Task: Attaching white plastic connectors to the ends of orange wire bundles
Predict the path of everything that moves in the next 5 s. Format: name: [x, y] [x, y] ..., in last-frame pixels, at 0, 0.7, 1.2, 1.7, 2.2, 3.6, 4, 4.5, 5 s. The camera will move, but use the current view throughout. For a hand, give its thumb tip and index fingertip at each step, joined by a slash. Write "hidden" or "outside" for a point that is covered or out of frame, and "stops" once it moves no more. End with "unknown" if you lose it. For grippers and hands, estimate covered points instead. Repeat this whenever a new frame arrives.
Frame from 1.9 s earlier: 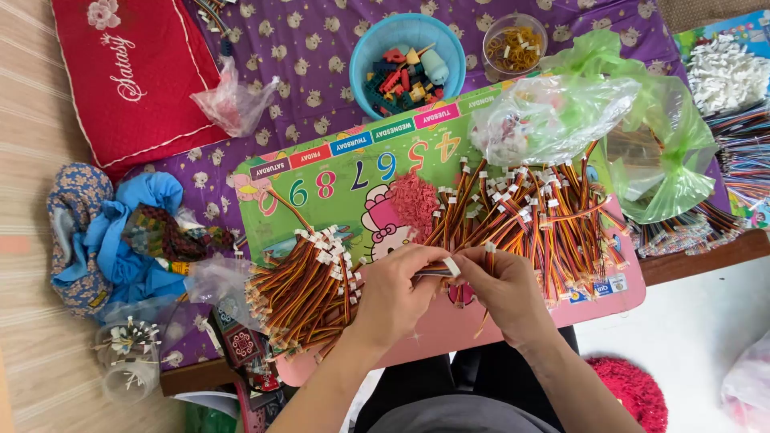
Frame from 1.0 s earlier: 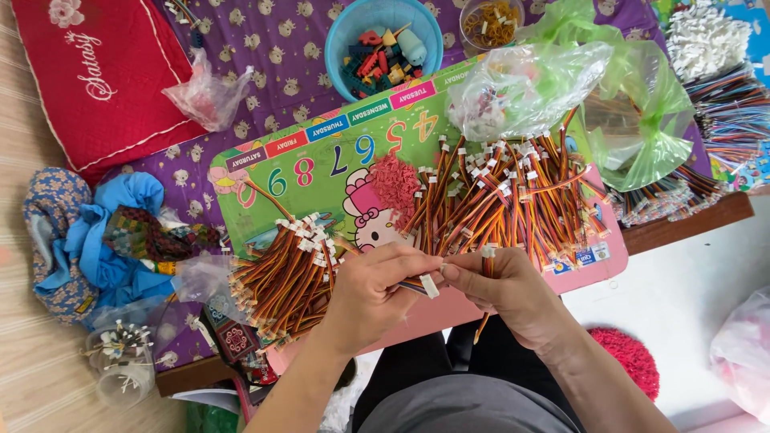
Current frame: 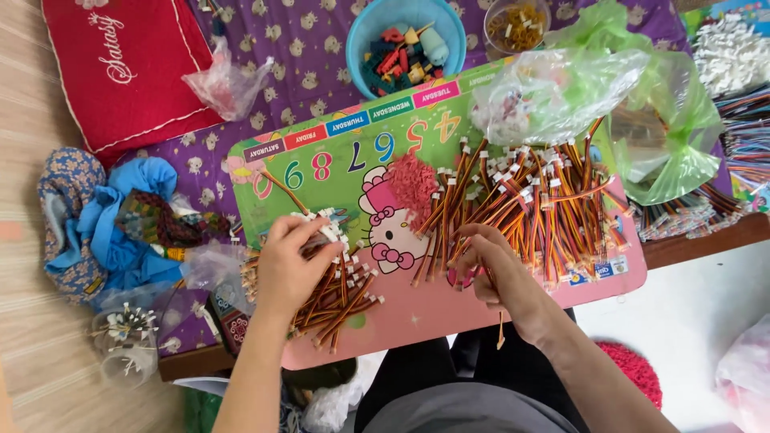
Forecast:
short multicolored cable with wide white connector: [319, 238] [402, 214] [431, 249] [423, 248] [428, 258] [388, 232] [410, 224] [397, 213] [407, 218]
orange wire with white connector: [499, 307] [444, 289] [451, 250] [418, 289] [445, 255] [357, 307] [357, 307] [357, 307] hidden
orange wire with white connector: [580, 195] [580, 195] [580, 195] [580, 195] [580, 195] [580, 195] [581, 194] [597, 170] [536, 223]
left hand: [343, 245]/[327, 224] [405, 225]/[398, 222] [437, 249]/[455, 234] [430, 254]/[445, 238] [434, 261]/[446, 249] [380, 239]/[393, 227] [405, 228]/[405, 218] [410, 222]/[406, 220] [409, 225]/[402, 215]
right hand: [476, 238]/[459, 235] [470, 263]/[468, 257] [456, 240]/[444, 245] [448, 243]/[438, 243] [450, 252]/[440, 253] [619, 182]/[615, 175] [610, 185]/[605, 182] [629, 187]/[622, 184] [596, 224]/[576, 219]

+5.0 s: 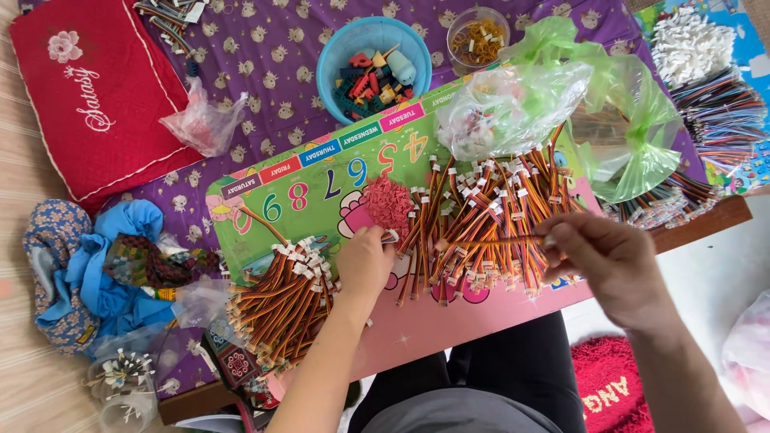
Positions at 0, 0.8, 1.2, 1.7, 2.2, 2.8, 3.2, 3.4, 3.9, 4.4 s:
short multicolored cable with wide white connector: [387, 238] [392, 242] [421, 267] [407, 267] [418, 286] [422, 289] [426, 293] [333, 276] [337, 251] [372, 225]
orange wire with white connector: [496, 241] [411, 305] [444, 274] [428, 278] [441, 277] [447, 274] [441, 278] [346, 331] stops
left hand: [390, 246]/[382, 236] [395, 251]/[394, 244] [429, 263]/[441, 258] [420, 281]/[427, 263] [427, 284]/[436, 275] [439, 319]/[446, 269] [435, 298]/[441, 274] [343, 279]/[346, 259] [353, 260]/[350, 237] [379, 231]/[379, 226]
right hand: [558, 233]/[540, 229] [435, 272]/[429, 277] [442, 260]/[429, 262] [439, 272]/[428, 264] [439, 275]/[433, 285] [453, 273]/[453, 292] [439, 288]/[444, 305] [489, 237]/[473, 233] [547, 163]/[552, 159] [551, 140]/[570, 121]

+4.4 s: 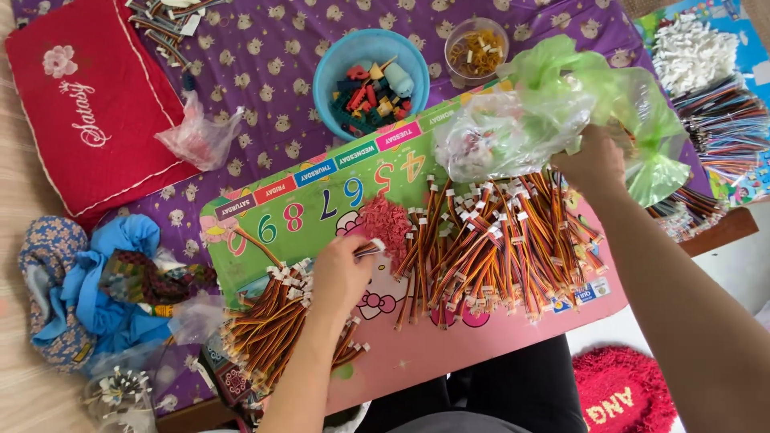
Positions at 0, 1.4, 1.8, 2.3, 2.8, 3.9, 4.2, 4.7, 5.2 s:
short multicolored cable with wide white connector: [368, 249] [386, 242] [411, 297] [407, 309] [400, 315] [404, 235] [390, 234] [365, 250] [403, 233]
orange wire with white connector: [557, 176] [448, 288] [430, 292] [414, 313] [409, 313] hidden hidden hidden hidden
orange wire with white connector: hidden hidden hidden hidden hidden [587, 218] [563, 248] [435, 264] [464, 233]
left hand: [376, 255]/[375, 250] [401, 256]/[402, 243] [420, 298]/[434, 281] [423, 350]/[434, 284] [412, 322]/[415, 300] [394, 241]/[393, 240] [395, 242]/[393, 237] [380, 259]/[380, 253] [396, 242]/[394, 236]
right hand: [551, 158]/[571, 138] [496, 260]/[488, 249] [439, 292]/[445, 269] [438, 296]/[427, 282] [415, 315]/[405, 319] [622, 198]/[615, 183] [599, 260]/[592, 244] [459, 280]/[454, 271] [518, 260]/[516, 251]

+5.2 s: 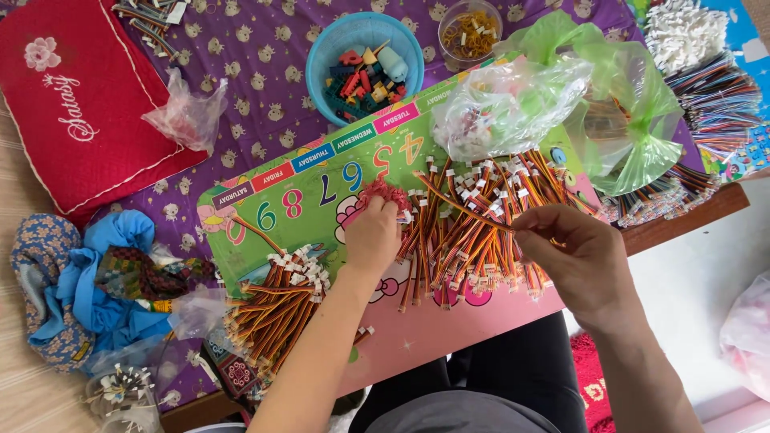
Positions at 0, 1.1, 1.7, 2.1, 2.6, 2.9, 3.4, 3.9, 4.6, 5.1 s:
short multicolored cable with wide white connector: [402, 216] [439, 276] [416, 280] [423, 277] [354, 279] [295, 262] [401, 205] [390, 204] [420, 237] [408, 266]
orange wire with white connector: [466, 209] [449, 245] [437, 264] [443, 262] [344, 345] [344, 345] hidden hidden hidden hidden
orange wire with white connector: hidden hidden hidden hidden hidden [491, 179] [516, 199] [475, 238] [440, 262] [418, 287]
left hand: [396, 226]/[393, 219] [432, 278]/[452, 259] [419, 271]/[434, 259] [431, 280]/[442, 259] [368, 284]/[369, 268] [321, 272]/[304, 239] [401, 213]/[396, 206] [392, 211]/[389, 205] [436, 248]/[448, 241] [435, 267]/[442, 273]
right hand: [519, 233]/[518, 225] [445, 268]/[454, 243] [441, 266]/[433, 262] [448, 270]/[435, 264] [452, 261]/[427, 261] [502, 160]/[486, 149] [517, 197]/[506, 153] [492, 226]/[483, 218] [462, 253]/[448, 244] [475, 259]/[464, 242]

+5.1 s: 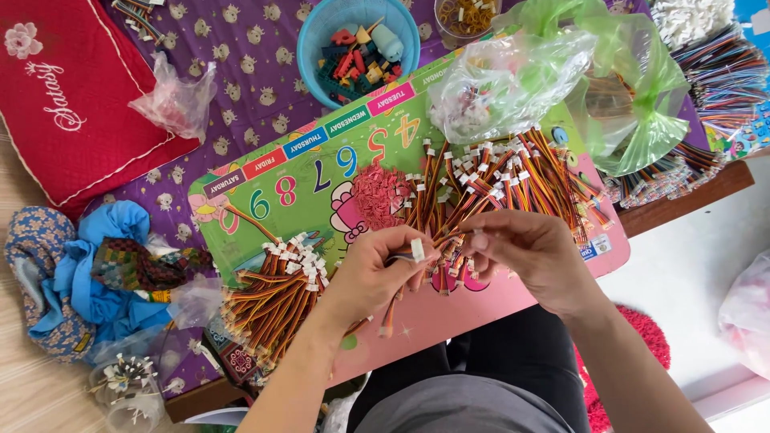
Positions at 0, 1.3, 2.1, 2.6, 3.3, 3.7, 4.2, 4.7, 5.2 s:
short multicolored cable with wide white connector: [404, 253] [390, 197] [399, 216] [423, 276] [434, 272] [413, 278] [291, 250] [401, 199] [396, 199]
orange wire with white connector: [415, 274] [403, 289] [412, 254] [438, 258] [449, 255] [426, 263] [339, 336] hidden hidden
orange wire with white connector: hidden hidden hidden hidden hidden hidden [507, 214] [514, 259] [404, 271]
left hand: [433, 253]/[439, 259] [390, 205]/[386, 201] [411, 229]/[424, 213] [436, 261]/[445, 248] [436, 275]/[446, 253] [421, 279]/[426, 258] [319, 255]/[301, 230] [390, 202]/[390, 200] [406, 207]/[411, 212]
right hand: [474, 244]/[463, 226] [453, 249]/[446, 242] [444, 244]/[435, 233] [445, 257]/[437, 253] [453, 264]/[442, 263] [434, 271]/[418, 269] [501, 181]/[506, 179] [527, 204]/[520, 189] [428, 225]/[423, 225]

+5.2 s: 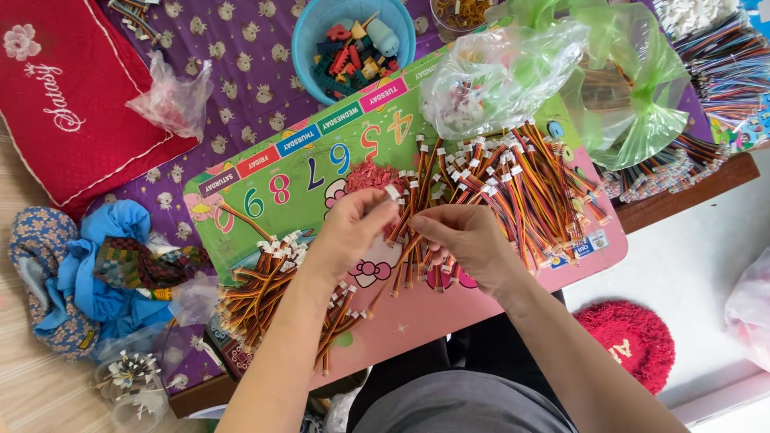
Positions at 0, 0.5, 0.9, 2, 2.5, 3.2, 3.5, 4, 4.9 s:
short multicolored cable with wide white connector: [384, 198] [400, 227] [402, 250] [406, 253] [392, 263] [296, 267] [292, 248] [374, 196] [393, 212]
orange wire with white connector: [395, 271] [400, 264] [423, 239] [426, 243] [416, 248] [330, 336] [330, 336] hidden hidden
orange wire with white connector: hidden hidden hidden hidden hidden hidden [502, 214] [466, 250] [404, 242]
left hand: [393, 207]/[399, 211] [411, 238]/[417, 232] [406, 250]/[421, 232] [412, 259]/[425, 237] [395, 266]/[402, 243] [312, 267]/[314, 255] [318, 261]/[298, 231] [375, 199]/[370, 207] [402, 218]/[404, 208]
right hand: [416, 224]/[411, 224] [415, 234]/[415, 233] [427, 243]/[424, 229] [426, 255]/[414, 240] [417, 255]/[404, 245] [503, 212]/[487, 207] [500, 180]/[501, 176] [515, 206]/[510, 196] [413, 209]/[409, 210]

